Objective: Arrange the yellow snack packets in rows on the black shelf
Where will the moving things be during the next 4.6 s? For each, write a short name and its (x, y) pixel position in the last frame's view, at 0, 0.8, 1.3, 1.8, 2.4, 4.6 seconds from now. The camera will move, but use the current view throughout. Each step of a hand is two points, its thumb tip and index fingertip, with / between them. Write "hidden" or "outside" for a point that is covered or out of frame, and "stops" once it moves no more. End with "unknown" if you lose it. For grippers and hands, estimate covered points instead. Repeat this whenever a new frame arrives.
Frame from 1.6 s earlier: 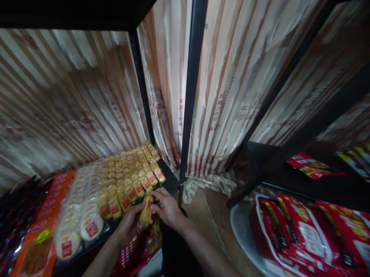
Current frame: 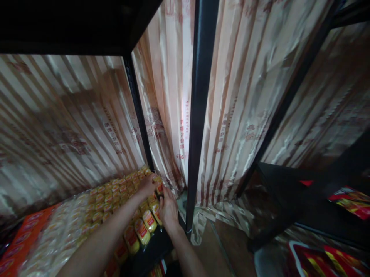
left hand: (158, 183)/(158, 178) (155, 183)/(155, 179) (152, 183)/(154, 180) (153, 187)/(155, 186) (155, 251)/(163, 240) outside
right hand: (163, 199)/(163, 186) (159, 193)/(158, 185) (159, 189)/(157, 185) (160, 192)/(158, 187) (160, 251)/(156, 237) outside

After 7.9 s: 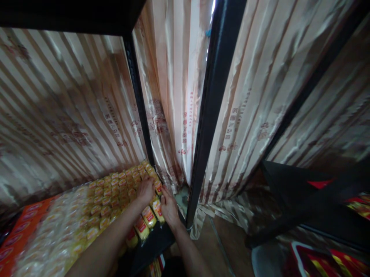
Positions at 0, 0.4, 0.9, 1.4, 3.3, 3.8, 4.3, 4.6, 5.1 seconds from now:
yellow snack packet: hidden hidden hidden hidden hidden outside outside outside (149, 246)
left hand: (153, 185)/(156, 183) (153, 185)/(156, 182) (153, 185)/(157, 183) (159, 236)/(166, 224) unknown
right hand: (163, 197)/(160, 187) (162, 196)/(159, 187) (164, 197)/(161, 188) (167, 235)/(162, 223) unknown

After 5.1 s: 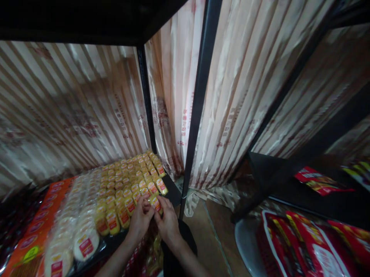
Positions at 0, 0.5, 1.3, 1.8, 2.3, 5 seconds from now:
yellow snack packet: (156, 204) (165, 172) (164, 170) (163, 169) (161, 169) (156, 168)
left hand: (153, 206)/(149, 197) (163, 176)/(162, 169) (160, 172)/(162, 167) (161, 170)/(160, 166) (160, 171)/(160, 168) (157, 169)/(151, 161)
right hand: (158, 211)/(156, 196) (168, 180)/(167, 169) (168, 178)/(165, 168) (166, 171)/(165, 168) (166, 169)/(162, 168) unknown

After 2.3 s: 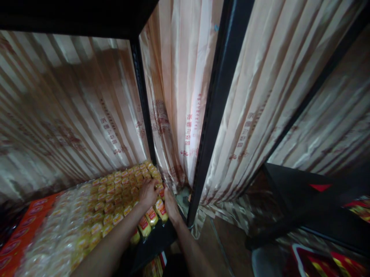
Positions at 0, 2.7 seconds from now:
left hand: (159, 189)/(159, 184) (156, 186)/(149, 175)

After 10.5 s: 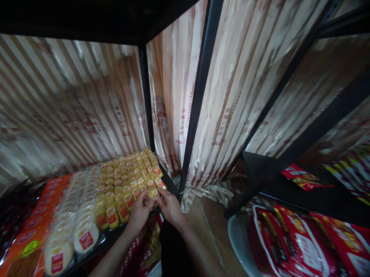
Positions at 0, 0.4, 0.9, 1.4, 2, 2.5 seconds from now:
yellow snack packet: (153, 195) (162, 173) stops
left hand: (155, 197)/(152, 192) (160, 174)/(159, 169) (161, 171)/(161, 168) (160, 172)/(159, 170) (157, 171)/(157, 166) (159, 196)/(164, 194)
right hand: (157, 198)/(154, 191) (165, 183)/(167, 169) (166, 178)/(166, 167) (165, 177)/(164, 170) (164, 177)/(164, 173) (165, 192)/(165, 181)

